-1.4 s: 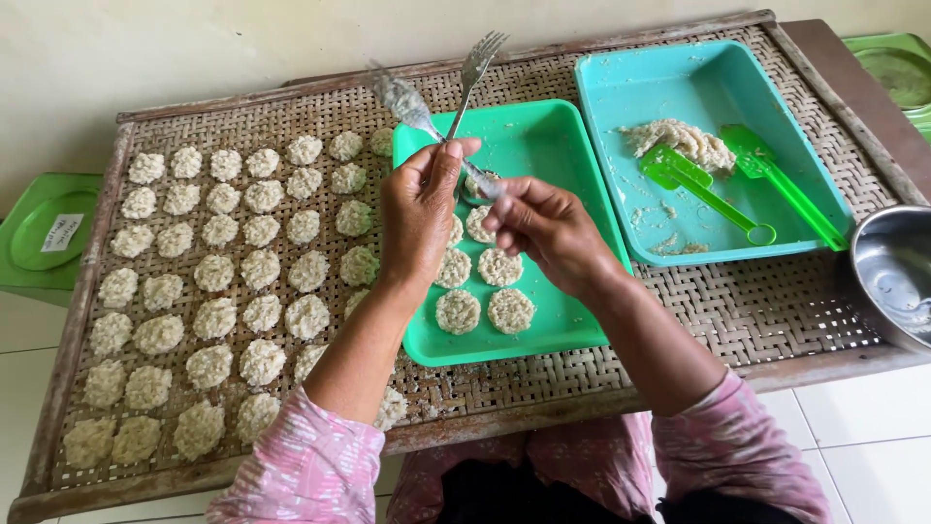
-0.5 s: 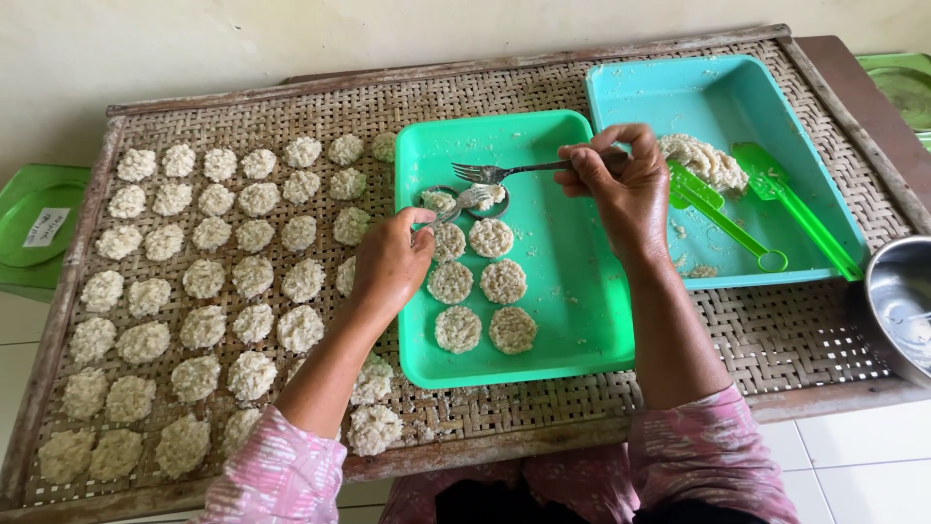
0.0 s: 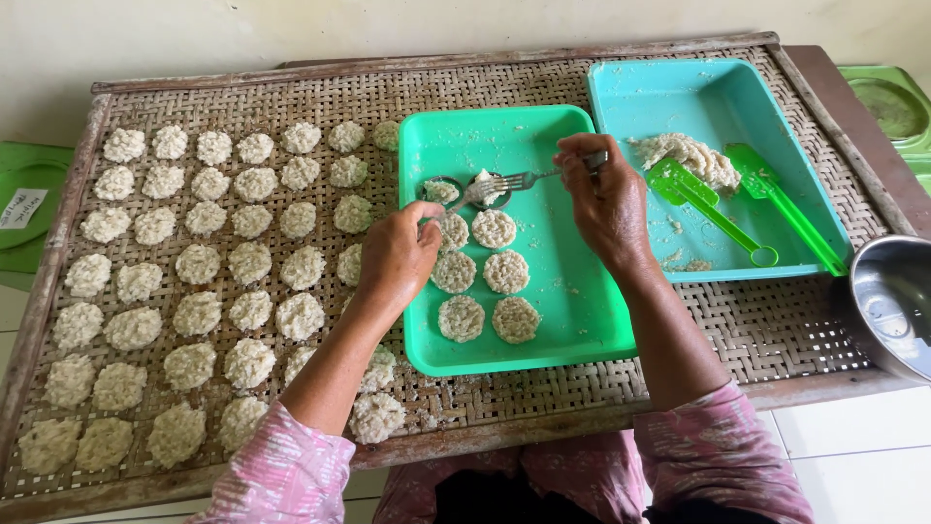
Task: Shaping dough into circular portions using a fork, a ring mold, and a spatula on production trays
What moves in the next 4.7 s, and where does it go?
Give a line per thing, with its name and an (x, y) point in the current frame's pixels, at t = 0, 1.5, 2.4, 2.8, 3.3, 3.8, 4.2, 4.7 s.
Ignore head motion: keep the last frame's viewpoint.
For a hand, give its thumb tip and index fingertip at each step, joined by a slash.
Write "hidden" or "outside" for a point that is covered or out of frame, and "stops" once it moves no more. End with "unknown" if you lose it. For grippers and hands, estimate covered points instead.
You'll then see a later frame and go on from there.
dough-coated metal fork: (452, 207) (444, 208) (444, 207) (437, 208) (441, 206) (422, 199) (440, 208) (441, 211)
metal fork: (547, 173) (535, 172) (526, 175) (528, 176) (530, 172) (521, 168) (518, 175) (516, 177)
left hand: (434, 229)/(443, 216) (431, 223)/(436, 215) (434, 218)/(439, 210) (422, 221)/(428, 211) (427, 221)/(433, 211) (411, 213)/(420, 203) (427, 225)/(433, 215) (429, 220)/(434, 214)
right hand: (568, 158)/(564, 147) (551, 175)/(537, 167) (540, 180)/(528, 172) (548, 175)/(535, 167) (549, 173)/(535, 164) (547, 166)/(529, 158) (536, 173)/(522, 167) (530, 174)/(517, 169)

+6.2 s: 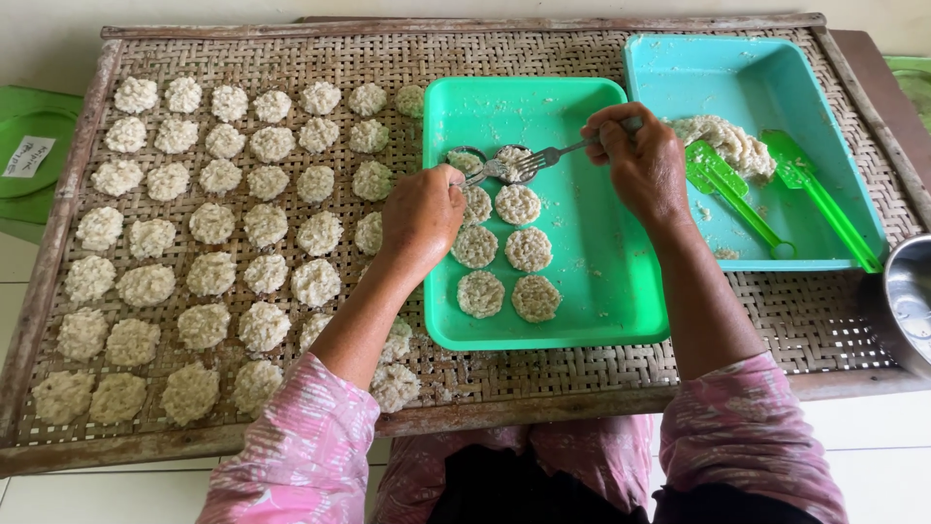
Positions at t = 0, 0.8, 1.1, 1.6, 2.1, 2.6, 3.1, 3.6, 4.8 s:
dough-coated metal fork: (471, 179) (485, 165) (490, 171) (482, 180) (423, 177) (422, 189) stops
metal fork: (570, 148) (572, 142) (582, 148) (578, 159) (542, 152) (529, 142) (533, 148) (530, 155) (629, 62)
left hand: (453, 193)/(461, 187) (469, 176)/(475, 171) (477, 183)/(483, 178) (467, 196)/(475, 190) (400, 192)/(409, 181) (401, 206)/(410, 192) (412, 207)/(420, 194) (406, 208)/(415, 195) (406, 205)/(407, 196)
right hand: (609, 126)/(595, 128) (596, 133)/(583, 132) (603, 141)/(589, 140) (596, 152)/(583, 151) (578, 139)/(560, 132) (563, 131)/(546, 127) (563, 135)/(547, 135) (558, 139)/(545, 139) (647, 69)/(635, 57)

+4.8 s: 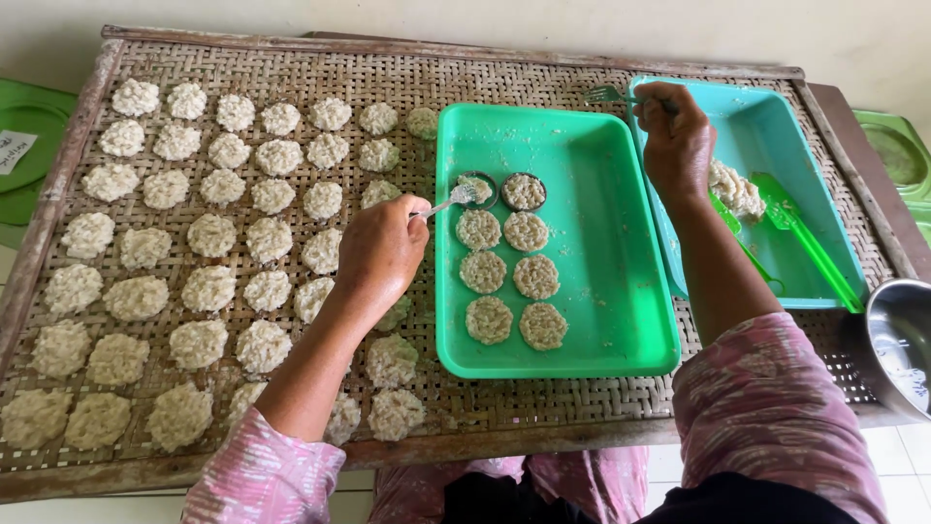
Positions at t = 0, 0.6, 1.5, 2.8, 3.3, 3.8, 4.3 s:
dough-coated metal fork: (436, 208) (432, 196) (430, 208) (447, 205) (436, 203) (432, 203) (413, 193)
metal fork: (636, 99) (609, 115) (522, 165) (560, 163) (560, 179) (545, 169) (507, 163)
left hand: (417, 221)/(417, 212) (414, 210)/(414, 199) (407, 221)/(415, 209) (429, 220)/(438, 209) (419, 217)/(424, 208) (413, 217)/(420, 207) (392, 209)/(399, 196)
right hand: (652, 107)/(641, 95) (648, 115)/(638, 107) (550, 154)/(535, 149) (587, 156)/(569, 151) (594, 167)/(576, 165) (586, 158)/(568, 152) (536, 154)/(522, 149)

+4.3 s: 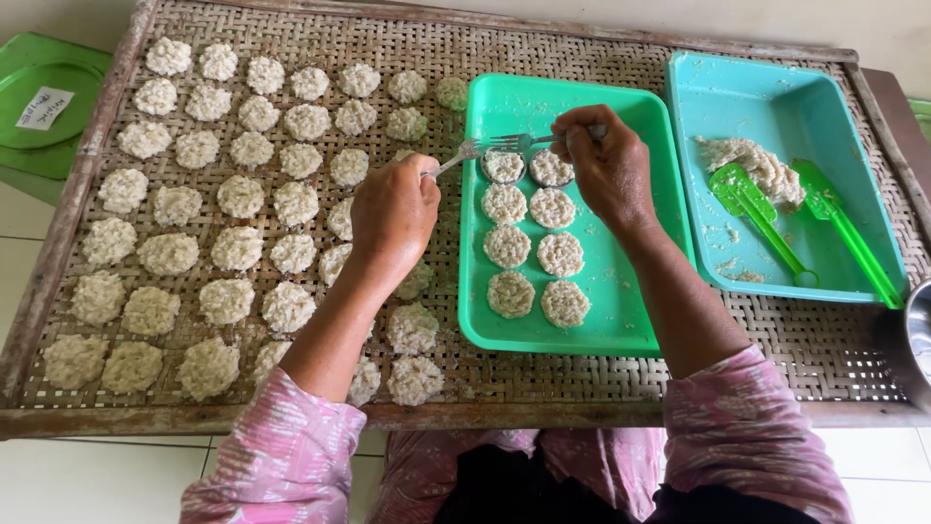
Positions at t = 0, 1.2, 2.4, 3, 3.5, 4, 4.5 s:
dough-coated metal fork: (445, 166) (469, 166) (459, 178) (461, 185) (445, 166) (448, 171) (454, 175)
metal fork: (544, 140) (569, 134) (565, 139) (564, 152) (553, 152) (545, 143) (550, 149)
left hand: (423, 182)/(430, 169) (451, 180)/(458, 171) (439, 188)/(446, 179) (442, 197)/(447, 189) (423, 181)/(430, 168) (430, 184)/(431, 172) (437, 187)/(437, 176)
right hand: (576, 132)/(562, 126) (603, 123)/(584, 122) (596, 132)/(578, 129) (591, 144)/(572, 141) (583, 135)/(565, 133) (569, 128)/(560, 127) (583, 132)/(572, 132)

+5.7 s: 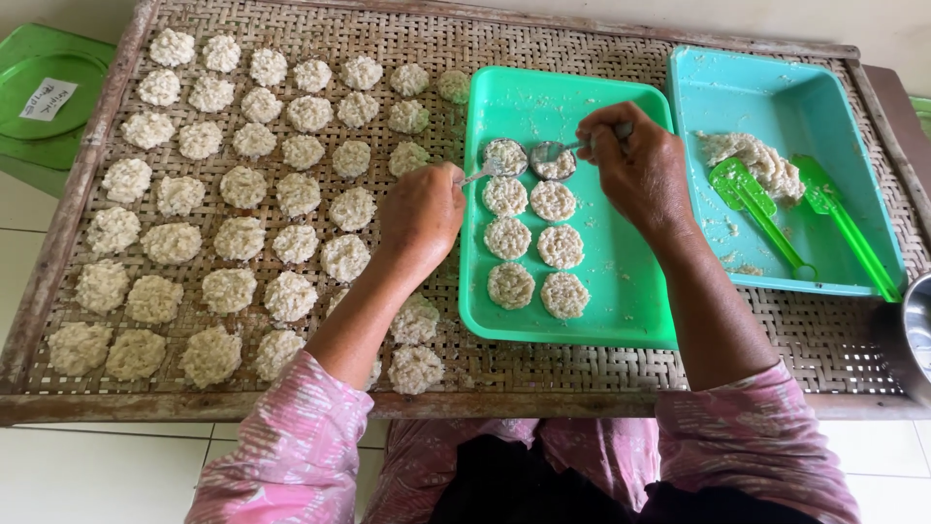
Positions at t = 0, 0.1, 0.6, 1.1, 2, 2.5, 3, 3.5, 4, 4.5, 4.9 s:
dough-coated metal fork: (470, 179) (466, 178) (499, 201) (423, 228) (491, 350) (485, 346) (485, 348) (485, 345) (485, 342) (490, 346) (491, 353)
metal fork: (575, 146) (570, 142) (484, 205) (382, 284) hidden hidden hidden hidden hidden hidden (436, 429)
dark ring mold: (503, 159) (503, 159) (503, 159) (503, 159) (506, 149) (508, 149) (508, 147) (514, 133) (509, 113) stops
left hand: (450, 189)/(456, 182) (446, 190)/(453, 182) (471, 219)/(496, 228) (379, 297)/(412, 288) (477, 393)/(483, 384) (469, 387)/(476, 379) (476, 391)/(477, 381) (473, 387)/(476, 381) (467, 380)/(475, 374) (482, 393)/(478, 379) (480, 404)/(482, 384)
right hand: (602, 132)/(583, 132) (600, 131)/(582, 129) (529, 243)/(500, 254) (466, 335)/(414, 348) (535, 120)/(505, 128) (532, 129)/(505, 127) (523, 133)/(505, 125) (516, 119)/(514, 114) (535, 103)/(529, 96) (559, 105)/(546, 96) (577, 140)/(562, 138)

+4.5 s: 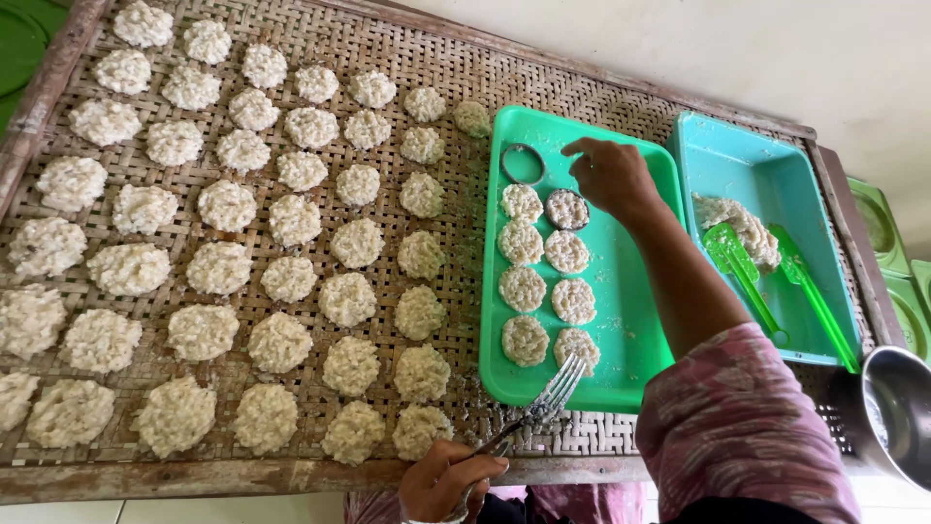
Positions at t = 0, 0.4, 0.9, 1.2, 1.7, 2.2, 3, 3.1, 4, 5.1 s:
dough-coated metal fork: (512, 428) (506, 431) (508, 434) (506, 432) (507, 434) (508, 436) (491, 435) (498, 438) (540, 411) (571, 363)
metal fork: hidden (445, 522) outside outside outside outside hidden hidden hidden (496, 416)
dark ring mold: (567, 210) (567, 212) (567, 214) (565, 215) (567, 214) (589, 171) (558, 170) stops
small green plastic spatula: (742, 278) (742, 278) (742, 278) (742, 278) (742, 278) (742, 278) (742, 278) (748, 277) (816, 263) (788, 211)
left hand: (501, 482)/(502, 470) (491, 487)/(501, 471) (498, 488)/(498, 470) (497, 484)/(500, 469) (501, 484)/(501, 469) (498, 488)/(500, 470) (475, 488)/(491, 477) (477, 484)/(496, 478) (511, 461)/(528, 452) (538, 431)/(546, 420)
right hand: (582, 167)/(567, 154) (595, 204)/(576, 197) (595, 199)/(581, 192) (583, 202)/(567, 193) (573, 205)/(574, 194) (607, 172)/(602, 163) (627, 179)/(627, 166) (686, 213)/(684, 190) (829, 289)/(832, 261) (814, 248)/(804, 211)

